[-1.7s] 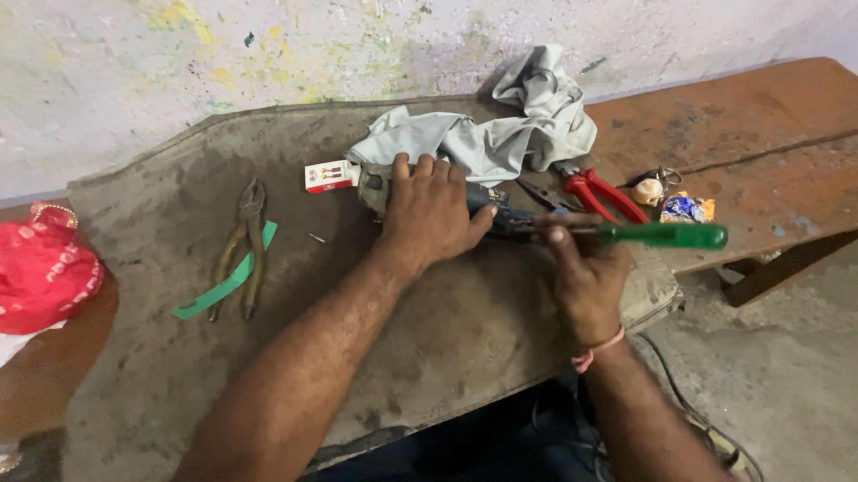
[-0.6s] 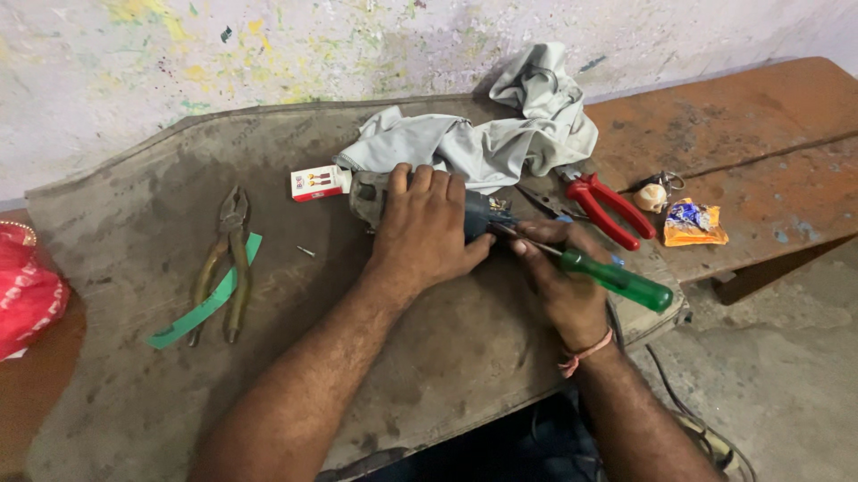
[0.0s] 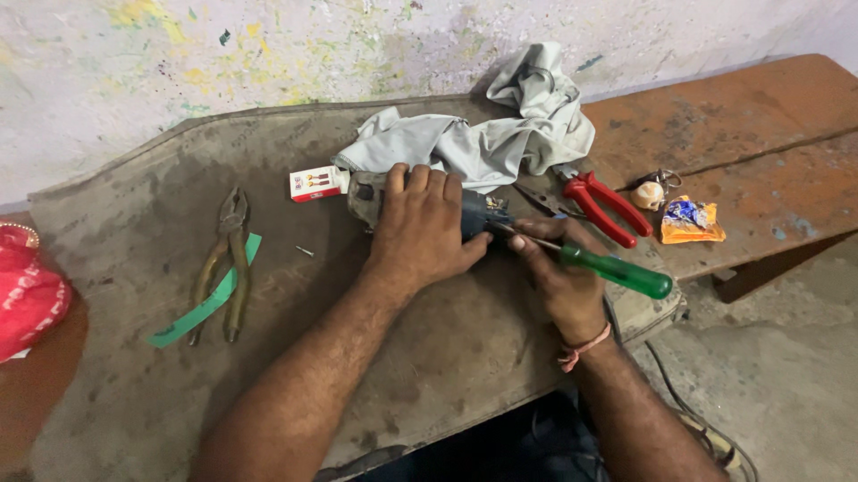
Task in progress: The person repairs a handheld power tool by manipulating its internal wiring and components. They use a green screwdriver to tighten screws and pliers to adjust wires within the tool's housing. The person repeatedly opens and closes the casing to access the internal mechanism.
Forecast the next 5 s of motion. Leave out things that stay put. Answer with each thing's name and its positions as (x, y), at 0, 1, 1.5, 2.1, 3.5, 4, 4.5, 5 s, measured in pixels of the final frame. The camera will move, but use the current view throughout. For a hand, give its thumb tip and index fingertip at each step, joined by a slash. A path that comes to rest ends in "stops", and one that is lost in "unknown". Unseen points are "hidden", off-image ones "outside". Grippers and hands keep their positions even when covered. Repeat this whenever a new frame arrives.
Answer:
blue angle grinder: (464, 214) (464, 217) (465, 215) (465, 216) (451, 216) (451, 214) (449, 212) (443, 213)
green screwdriver: (587, 260) (594, 260) (592, 259) (591, 257) (592, 257) (590, 257) (592, 258) (453, 301)
left hand: (484, 241)/(453, 187) (485, 242)/(451, 186) (486, 240)/(452, 182) (488, 240)/(455, 183) (418, 251)/(415, 166) (406, 252)/(399, 164) (400, 249)/(389, 157) (397, 244)/(385, 164)
right hand: (518, 241)/(529, 235) (525, 238)/(534, 234) (525, 238)/(534, 233) (523, 240)/(533, 236) (527, 239)/(532, 232) (523, 239)/(528, 231) (526, 239)/(531, 231) (414, 251)/(423, 247)

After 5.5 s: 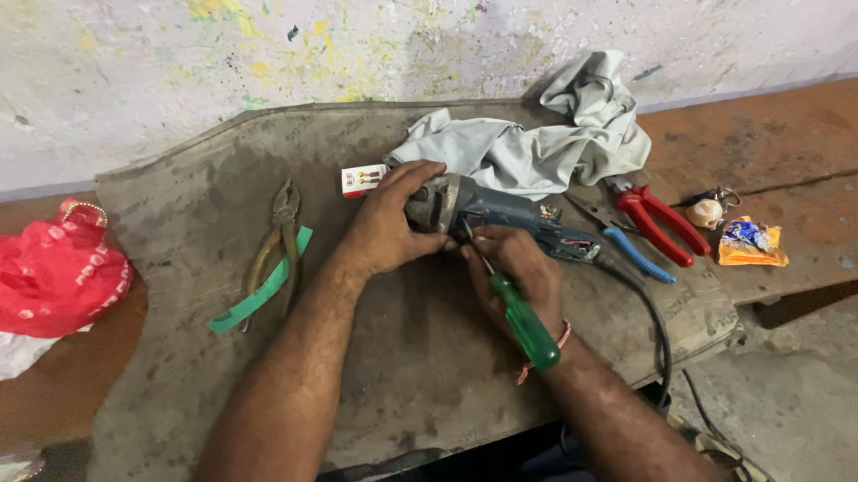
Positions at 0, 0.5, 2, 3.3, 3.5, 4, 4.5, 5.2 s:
blue angle grinder: (493, 214) (497, 215) (494, 224) (477, 248) stops
green screwdriver: (507, 295) (508, 297) (478, 281) (560, 171) stops
left hand: (447, 247)/(441, 167) (448, 246)/(442, 165) (410, 201)/(403, 172) (407, 260)/(389, 212) stops
right hand: (469, 249)/(483, 247) (470, 250)/(482, 248) (461, 244)/(464, 213) (405, 195)/(410, 197) (417, 197)/(400, 194) (401, 193)/(419, 196) (406, 190)/(416, 194) (410, 189)/(414, 195)

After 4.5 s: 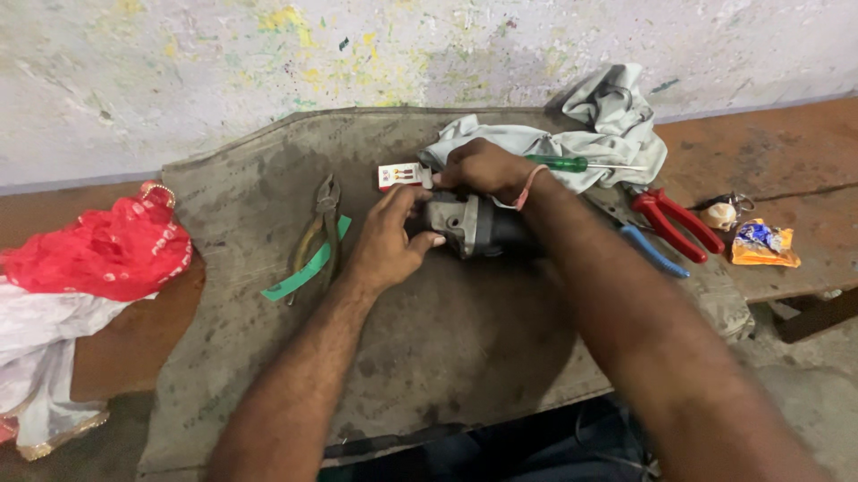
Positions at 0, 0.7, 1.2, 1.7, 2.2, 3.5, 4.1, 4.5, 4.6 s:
blue angle grinder: (504, 230) (505, 230) (502, 230) (496, 232) (513, 227) (527, 221) stops
green screwdriver: (582, 165) (582, 165) (582, 165) (582, 165) (582, 165) (582, 165) (576, 168) (594, 171) (668, 112)
left hand: (440, 238)/(426, 196) (440, 238)/(429, 192) (442, 235)/(429, 193) (443, 237)/(430, 192) (445, 232)/(435, 187) (514, 245)/(510, 191) (518, 236)/(508, 185) stops
right hand: (439, 182)/(447, 187) (443, 181)/(445, 187) (434, 183)/(434, 188) (426, 171)/(448, 179) (575, 217)/(581, 210) (636, 213)/(637, 212) (604, 176)/(603, 167) (626, 177)/(625, 165) (649, 168)/(654, 162)

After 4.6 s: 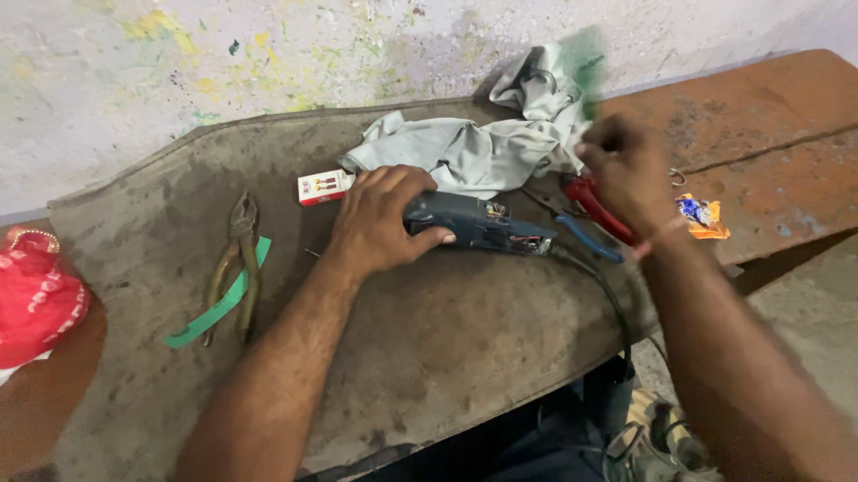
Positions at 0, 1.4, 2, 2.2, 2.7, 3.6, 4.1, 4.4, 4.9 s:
blue angle grinder: (450, 220) (365, 260) (354, 268) (354, 268) (354, 268) (354, 268) (354, 268) (354, 268) (367, 250)
green screwdriver: (587, 94) (545, 274) (481, 334) (463, 358) (464, 345) (464, 278) (473, 300) (498, 313) (533, 288)
left hand: (450, 239)/(429, 189) (386, 295)/(401, 225) (452, 338)/(447, 338) (456, 366)/(450, 366) (433, 346)/(408, 343) (403, 248)/(402, 244) (453, 293)/(455, 282) (437, 272)/(417, 251) (388, 286)/(378, 227)
right hand: (576, 153)/(581, 146) (535, 288)/(545, 260) (502, 353)/(497, 325) (478, 383)/(479, 361) (510, 352)/(467, 311) (481, 307)/(478, 267) (481, 323)/(474, 304) (514, 347)/(509, 304) (547, 307)/(554, 298)

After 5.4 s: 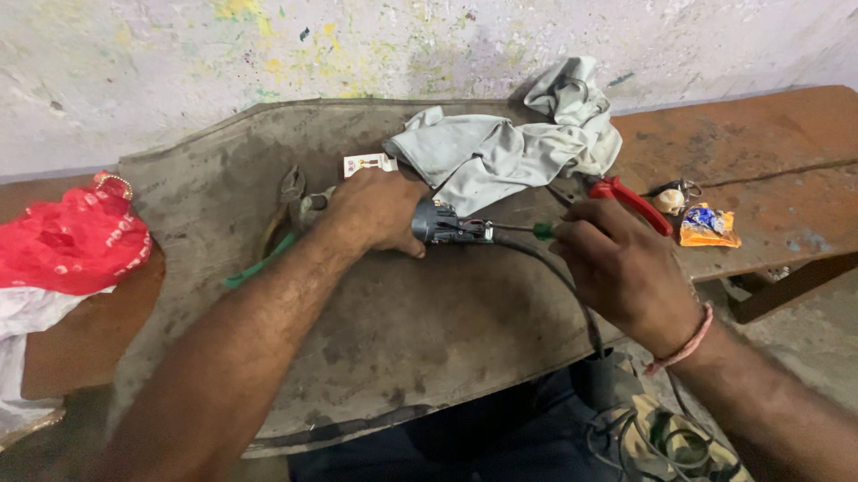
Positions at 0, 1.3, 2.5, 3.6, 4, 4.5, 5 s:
green screwdriver: (546, 232) (526, 207) (525, 208) (546, 213) (553, 201) (556, 208) (511, 227)
left hand: (416, 258)/(416, 202) (405, 253)/(409, 197) (406, 250)/(415, 199) (414, 255)/(415, 199) (408, 268)/(407, 209) (415, 271)/(413, 215) (426, 263)/(483, 220)
right hand: (558, 251)/(559, 232) (560, 203)/(564, 181) (544, 203)/(558, 181) (557, 214)/(586, 210) (551, 207)/(567, 218) (573, 221)/(580, 201) (526, 248)/(524, 220)

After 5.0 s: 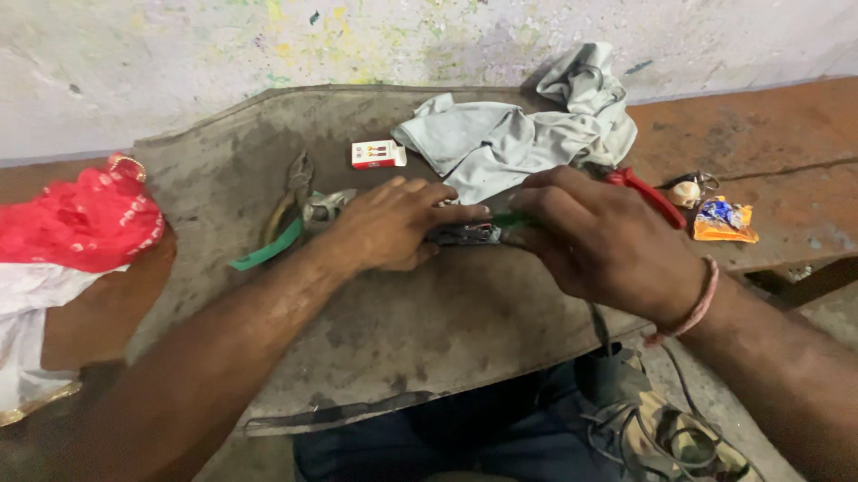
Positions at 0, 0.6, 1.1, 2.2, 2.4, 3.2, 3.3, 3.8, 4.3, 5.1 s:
blue angle grinder: (404, 221) (405, 223) (404, 223) (404, 225) (401, 225) (402, 224) (402, 224) (404, 225) (406, 225) (419, 206)
green screwdriver: (509, 218) hidden hidden hidden hidden hidden hidden (483, 250) (650, 75) (549, 197)
left hand: (427, 253)/(486, 212) (436, 252)/(485, 218) (432, 260)/(426, 203) (428, 256)/(421, 209) (429, 258)/(421, 209) (428, 260)/(420, 210) (428, 261)/(421, 209) (428, 258)/(421, 208) (398, 262)/(398, 207) (423, 209)/(432, 180)
right hand: (524, 240)/(522, 211) (510, 245)/(498, 225) (525, 270)/(483, 238) (523, 279)/(489, 252) (500, 275)/(488, 251) (481, 270)/(480, 246) (481, 266)/(479, 244) (486, 265)/(482, 242) (654, 120)/(676, 103) (550, 213)/(562, 196)

